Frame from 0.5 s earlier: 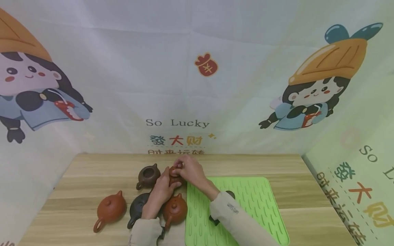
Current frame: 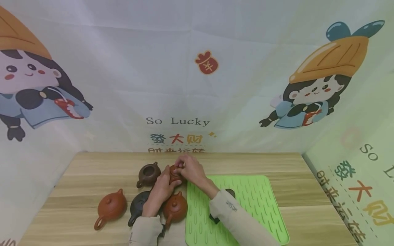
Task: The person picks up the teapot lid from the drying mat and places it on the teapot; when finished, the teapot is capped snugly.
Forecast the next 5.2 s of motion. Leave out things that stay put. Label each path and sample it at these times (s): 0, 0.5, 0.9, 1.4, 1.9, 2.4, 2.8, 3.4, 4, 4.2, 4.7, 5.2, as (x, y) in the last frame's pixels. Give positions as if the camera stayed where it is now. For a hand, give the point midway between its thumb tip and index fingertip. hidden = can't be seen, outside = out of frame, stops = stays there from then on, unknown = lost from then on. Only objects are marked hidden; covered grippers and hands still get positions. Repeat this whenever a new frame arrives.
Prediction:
dark brown teapot lid: (229, 194) (229, 194) (228, 195) (229, 195) (228, 195) (229, 196) (229, 195) (228, 196) (218, 188) (213, 185) (200, 180) (183, 176)
left hand: (172, 169) (172, 169) (173, 167) (174, 165) (170, 163) (139, 160) (143, 166) stops
right hand: (172, 166) (189, 166) (217, 188) (221, 189) (221, 189) (221, 190) (221, 191) (221, 191) (211, 183) (207, 181) (195, 176) (179, 172)

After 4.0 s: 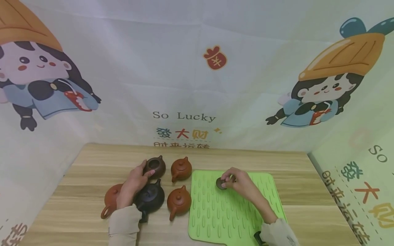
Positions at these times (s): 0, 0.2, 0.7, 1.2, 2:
dark brown teapot lid: (222, 184) (217, 181) (204, 176) (187, 171) (171, 166)
right hand: (215, 179) (211, 177) (199, 171) (183, 167) (168, 162)

